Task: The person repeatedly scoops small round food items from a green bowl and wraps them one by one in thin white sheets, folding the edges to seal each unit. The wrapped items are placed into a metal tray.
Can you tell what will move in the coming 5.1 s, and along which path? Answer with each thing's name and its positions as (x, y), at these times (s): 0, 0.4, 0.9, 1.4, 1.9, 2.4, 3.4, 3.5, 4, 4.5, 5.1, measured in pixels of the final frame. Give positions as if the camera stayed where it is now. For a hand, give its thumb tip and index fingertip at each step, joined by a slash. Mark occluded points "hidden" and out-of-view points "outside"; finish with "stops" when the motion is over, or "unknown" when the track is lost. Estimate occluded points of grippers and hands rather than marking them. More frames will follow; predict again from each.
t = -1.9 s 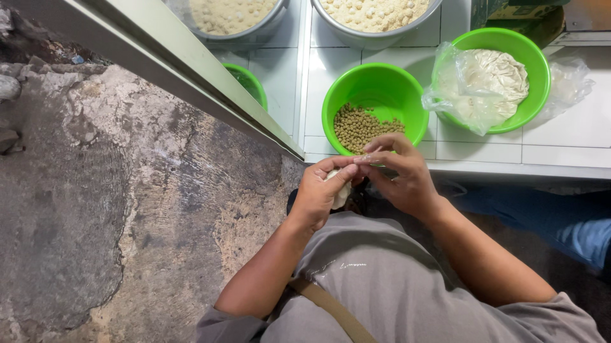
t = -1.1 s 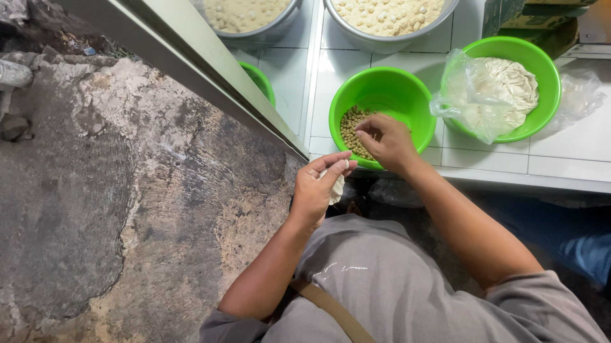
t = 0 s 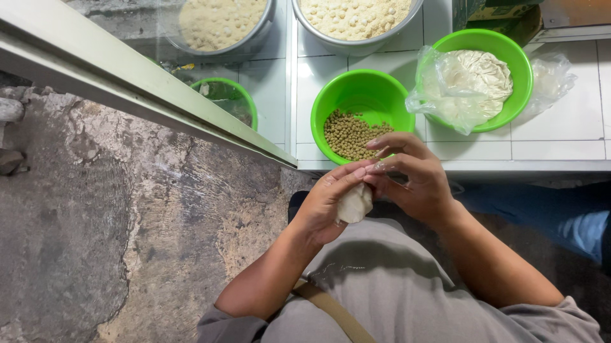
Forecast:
lump of white dough: (354, 203) (352, 201) (339, 183) (338, 184) (344, 191) (340, 191) (322, 191) (326, 192) (350, 197) (348, 194) (358, 201)
left hand: (358, 169)/(374, 160) (358, 170)/(370, 160) (345, 173)/(359, 160) (334, 158)/(358, 156) (353, 166)/(358, 162) (349, 176)/(354, 161) (323, 168)/(326, 151) (331, 169)/(335, 152) (354, 167)/(359, 160) (356, 165)/(365, 158) (364, 170)/(376, 163)
right hand: (367, 180)/(371, 168) (368, 176)/(362, 161) (364, 160)/(347, 159) (364, 167)/(362, 155) (367, 174)/(367, 164) (366, 170)/(365, 161) (348, 145)/(344, 134) (349, 160)/(345, 148) (362, 177)/(366, 157) (366, 172)/(370, 163) (372, 177)/(379, 163)

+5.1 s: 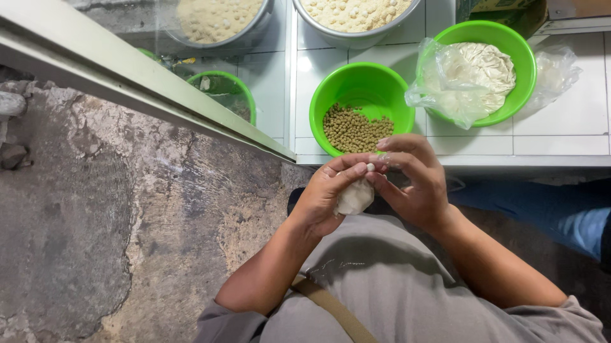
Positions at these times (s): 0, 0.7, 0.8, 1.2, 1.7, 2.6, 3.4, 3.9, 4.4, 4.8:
lump of white dough: (354, 197) (356, 199) (341, 180) (346, 162) (349, 182) (320, 185) (332, 190) (354, 197) stops
left hand: (360, 166)/(372, 158) (365, 173)/(379, 155) (354, 171)/(367, 156) (329, 141)/(351, 138) (358, 162)/(360, 154) (332, 164)/(338, 151) (337, 164)/(342, 148) (356, 163)/(367, 158) (360, 172)/(370, 154) (356, 169)/(376, 159)
right hand: (368, 173)/(375, 158) (392, 120)/(384, 105) (368, 155)/(349, 158) (369, 159)/(364, 146) (370, 167)/(374, 158) (364, 137)/(365, 134) (347, 168)/(345, 159) (367, 175)/(371, 163) (370, 180)/(372, 165) (394, 120)/(403, 103)

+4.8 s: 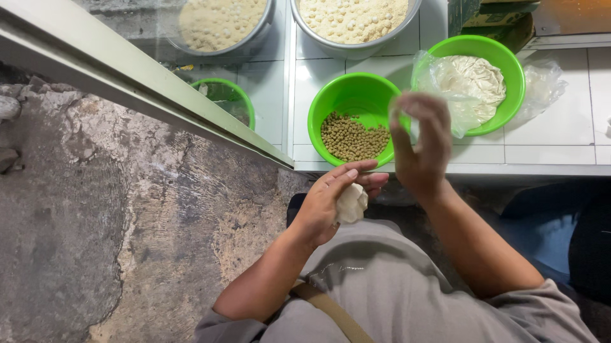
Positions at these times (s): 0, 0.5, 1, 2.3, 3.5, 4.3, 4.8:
lump of white dough: (351, 203) (331, 165) (343, 189) (314, 187) (316, 193) (328, 198) (339, 205)
left hand: (353, 171)/(374, 161) (329, 158)/(329, 138) (349, 160)/(360, 153) (335, 171)/(339, 163) (316, 166)/(324, 163) (332, 172)/(338, 164) (341, 175)/(357, 165)
right hand: (391, 123)/(400, 106) (353, 176)/(346, 163) (358, 167)/(357, 158) (357, 147)/(362, 141) (354, 150)/(358, 145) (341, 172)/(342, 163) (349, 180)/(351, 167)

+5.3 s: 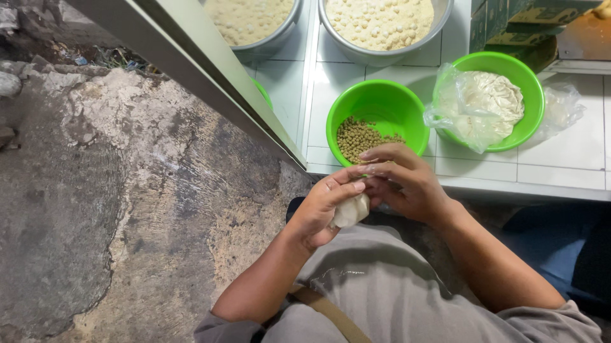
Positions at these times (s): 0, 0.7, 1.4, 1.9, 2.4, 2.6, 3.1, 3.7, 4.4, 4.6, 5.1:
lump of white dough: (350, 210) (293, 173) (282, 177) (289, 171) (291, 171) (303, 176) (326, 182) (353, 188) (346, 189) (338, 184) (330, 183)
left hand: (360, 182)/(371, 171) (265, 146)/(294, 150) (254, 155)/(286, 157) (261, 146)/(291, 149) (259, 142)/(294, 147) (283, 142)/(321, 137) (333, 153)/(337, 133) (361, 163)/(374, 160) (359, 170)/(367, 164) (351, 166)/(353, 154) (346, 168)/(347, 157)
right hand: (375, 181)/(372, 168) (377, 43)/(399, 51) (377, 9)/outside (390, 33)/(386, 20) (388, 34)/(391, 28) (397, 39)/(394, 27) (356, 174)/(346, 158) (365, 174)/(367, 165) (376, 171)/(376, 161) (394, 124)/(389, 117) (363, 133)/(364, 131)

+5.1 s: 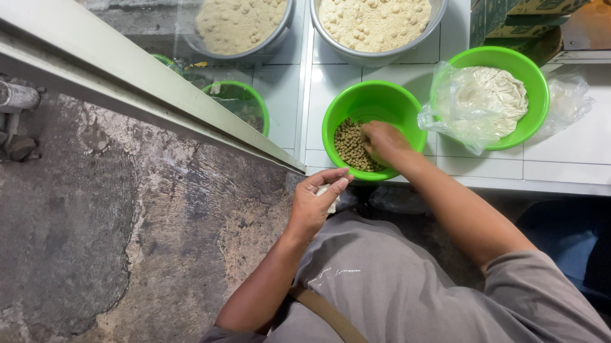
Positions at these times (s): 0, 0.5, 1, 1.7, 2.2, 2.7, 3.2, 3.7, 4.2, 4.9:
lump of white dough: (328, 197) (346, 202) (361, 210) (362, 217) (359, 196) (359, 197) (351, 203) (332, 202) (324, 209) (343, 208)
left hand: (344, 183)/(346, 171) (352, 178)/(357, 165) (365, 179)/(372, 174) (371, 198)/(385, 179) (359, 184)/(373, 181) (360, 174)/(374, 169) (363, 178)/(363, 178) (344, 182)/(348, 168) (338, 189)/(342, 177) (351, 181)/(357, 172)
right hand: (364, 142)/(365, 140) (363, 184)/(363, 178) (375, 190)/(381, 181) (388, 186)/(385, 174) (375, 189)/(361, 177) (377, 183)/(379, 170) (386, 178)/(378, 169) (381, 133)/(378, 127) (365, 146)/(367, 140) (359, 179)/(363, 172)

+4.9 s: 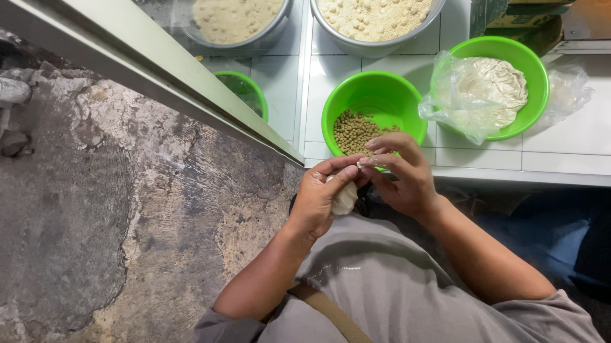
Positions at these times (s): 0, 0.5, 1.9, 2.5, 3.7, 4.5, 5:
lump of white dough: (344, 196) (364, 203) (362, 202) (363, 186) (346, 182) (318, 190) (331, 192)
left hand: (352, 170)/(358, 160) (367, 169)/(381, 162) (365, 167)/(375, 168) (366, 173)/(380, 171) (353, 154)/(356, 158) (335, 176)/(336, 164) (342, 172)/(346, 158)
right hand: (360, 167)/(364, 158) (378, 178)/(383, 165) (381, 266)/(354, 251) (404, 151)/(390, 144) (379, 156)/(373, 145) (362, 145)/(363, 137) (352, 162)/(351, 152)

